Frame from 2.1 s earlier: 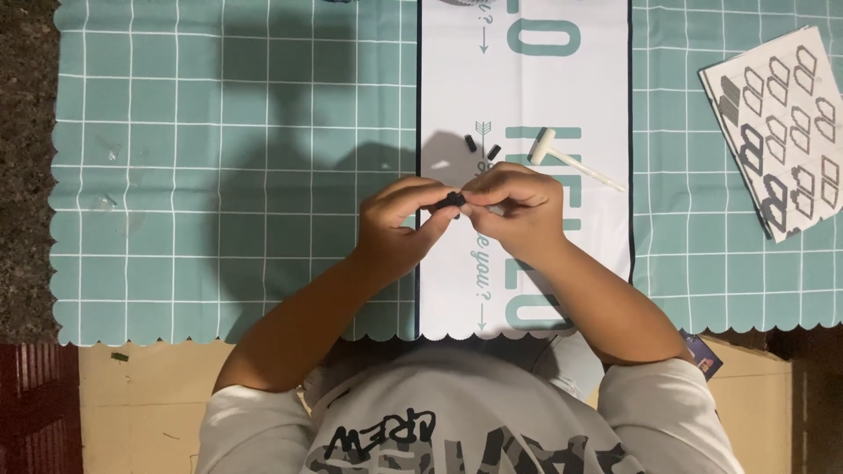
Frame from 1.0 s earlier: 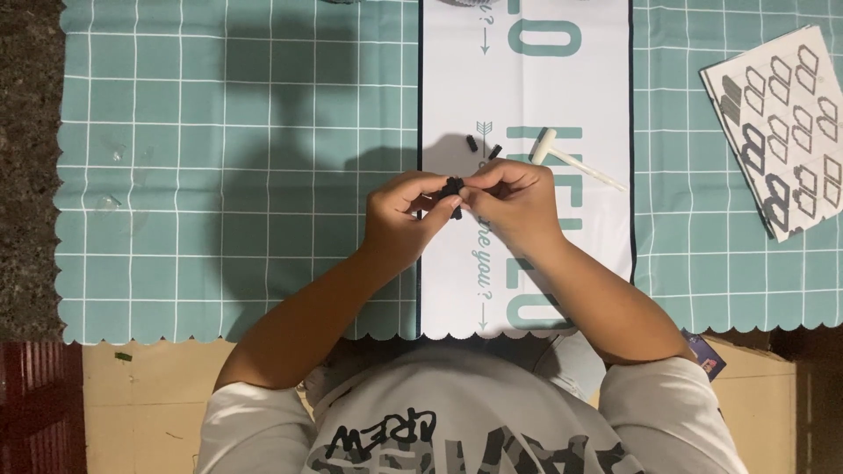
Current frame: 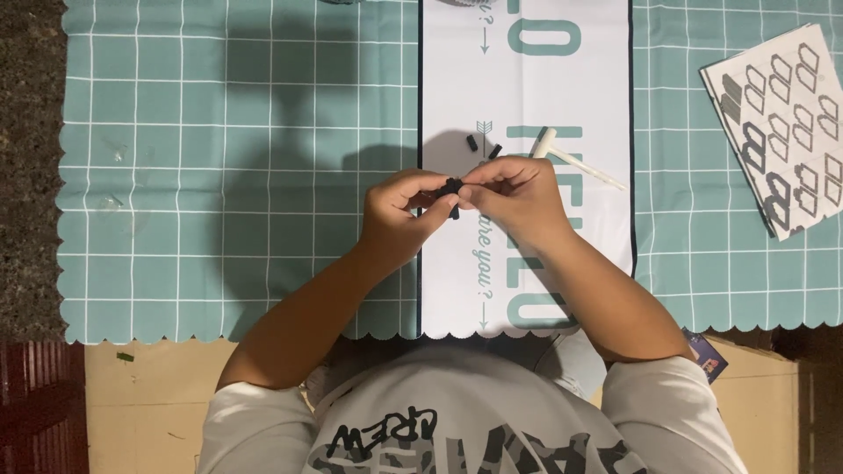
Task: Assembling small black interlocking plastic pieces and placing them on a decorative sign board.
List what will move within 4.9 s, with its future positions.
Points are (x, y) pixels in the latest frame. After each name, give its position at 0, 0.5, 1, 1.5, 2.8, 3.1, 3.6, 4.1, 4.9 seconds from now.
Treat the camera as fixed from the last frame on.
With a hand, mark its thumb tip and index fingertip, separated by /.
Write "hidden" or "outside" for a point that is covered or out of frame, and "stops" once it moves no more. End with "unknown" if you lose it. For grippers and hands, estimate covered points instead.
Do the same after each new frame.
left hand: (454, 198)/(452, 179) (457, 197)/(453, 175) (454, 197)/(450, 172) (453, 196)/(450, 172) (454, 201)/(453, 176) (457, 203)/(454, 176) (462, 215)/(458, 183) stops

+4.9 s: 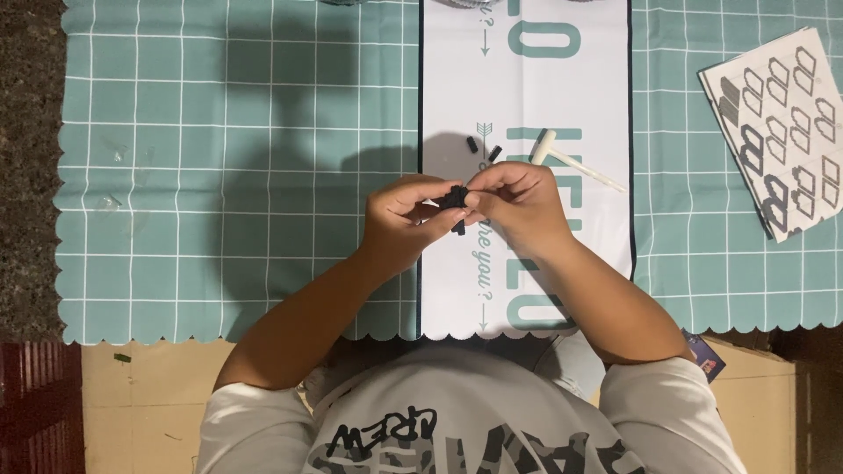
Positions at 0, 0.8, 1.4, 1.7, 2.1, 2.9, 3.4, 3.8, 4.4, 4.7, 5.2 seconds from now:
black interlocking block assembly: (454, 199) (453, 199) (452, 207) (453, 219) (452, 217) (432, 181) (425, 182) (407, 132) (401, 128) stops
small white mallet: (564, 158) (564, 158) (564, 158) (564, 158) (564, 158) (564, 159) (542, 127) (474, 123) (437, 136) (457, 120) (480, 96)
left hand: (460, 214)/(459, 185) (461, 211)/(458, 183) (456, 214)/(457, 192) (458, 223)/(462, 208) (459, 220)/(464, 207) (439, 187)/(439, 171) (425, 199)/(421, 183) (388, 140)/(400, 134) stops
right hand: (465, 196)/(469, 192) (462, 198)/(466, 193) (458, 207)/(466, 199) (460, 218)/(467, 211) (458, 215)/(462, 210) (568, 183)/(587, 164) (592, 146)/(587, 152) (510, 147)/(512, 135) (482, 153)/(484, 146) (482, 146)/(488, 138) (508, 129)/(516, 128)

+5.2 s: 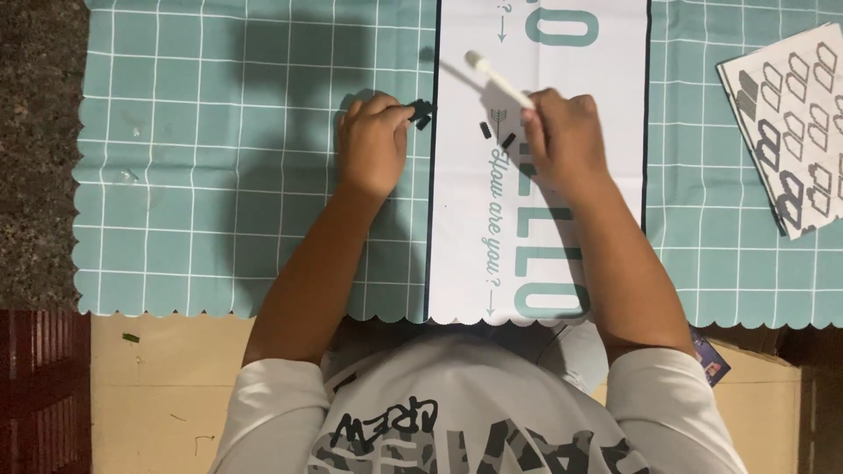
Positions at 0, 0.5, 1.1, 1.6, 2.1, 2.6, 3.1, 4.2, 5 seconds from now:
black interlocking block assembly: (418, 109) (453, 181) (458, 166) (460, 169) (467, 168) (465, 173) (465, 174) (468, 181) (471, 185)
small white mallet: (498, 79) (537, 106) stops
small black plastic piece: (423, 122) (446, 142) (475, 166) (480, 171) (477, 163) (477, 167) (474, 168) (477, 178) (481, 180)
left hand: (403, 121)/(412, 116) (451, 195)/(452, 165) (465, 177)/(457, 153) (465, 179)/(459, 154) (473, 181)/(468, 155) (472, 183)/(467, 159) (470, 184)/(464, 160) (471, 194)/(466, 169) (477, 199)/(472, 173)
right hand: (524, 114)/(532, 114) (509, 173)/(505, 149) (478, 175)/(488, 169) (475, 181)/(484, 166) (477, 171)/(480, 159) (476, 174)/(482, 163) (472, 176)/(479, 167) (471, 187)/(478, 174) (486, 184)/(486, 175)

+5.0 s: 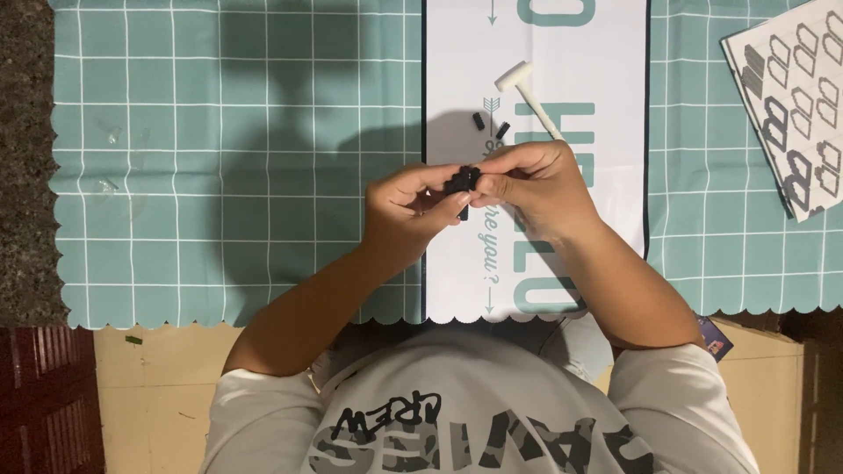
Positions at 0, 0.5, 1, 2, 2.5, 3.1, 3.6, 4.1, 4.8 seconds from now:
black interlocking block assembly: (461, 183) (460, 184) (460, 183) (460, 184) (460, 185) (459, 186) (460, 173) (435, 152) (426, 129)
small white mallet: (529, 96) (529, 96) (529, 96) (529, 96) (529, 96) (529, 96) (529, 96) (529, 98) (504, 89)
left hand: (468, 199)/(462, 171) (466, 198)/(459, 170) (468, 199)/(460, 170) (466, 200)/(459, 173) (466, 201)/(460, 173) (465, 199)/(459, 171) (463, 187)/(458, 160) (432, 153)/(426, 127) (414, 139)/(415, 130)
right hand: (478, 182)/(477, 172) (475, 184)/(478, 175) (471, 180)/(474, 171) (472, 182)/(477, 172) (475, 182)/(477, 173) (465, 185)/(470, 175) (467, 178)/(473, 161) (539, 155)/(579, 142) (537, 109)/(546, 94)

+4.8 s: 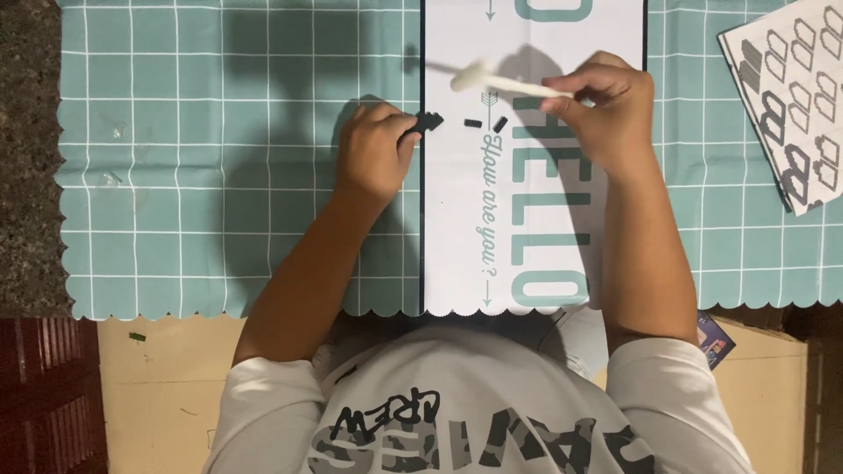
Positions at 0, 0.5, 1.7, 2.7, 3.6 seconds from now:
small white mallet: (502, 83) (491, 100) (477, 110) (480, 98) (679, 12)
left hand: (414, 133)/(414, 124) (413, 133)/(414, 122) (413, 134)/(413, 122) (413, 134)/(410, 122) (423, 160)/(408, 135)
right hand: (535, 103)/(544, 88) (526, 105)/(530, 96) (517, 108)/(520, 101) (516, 101)/(523, 92) (682, 20)/(661, 22)

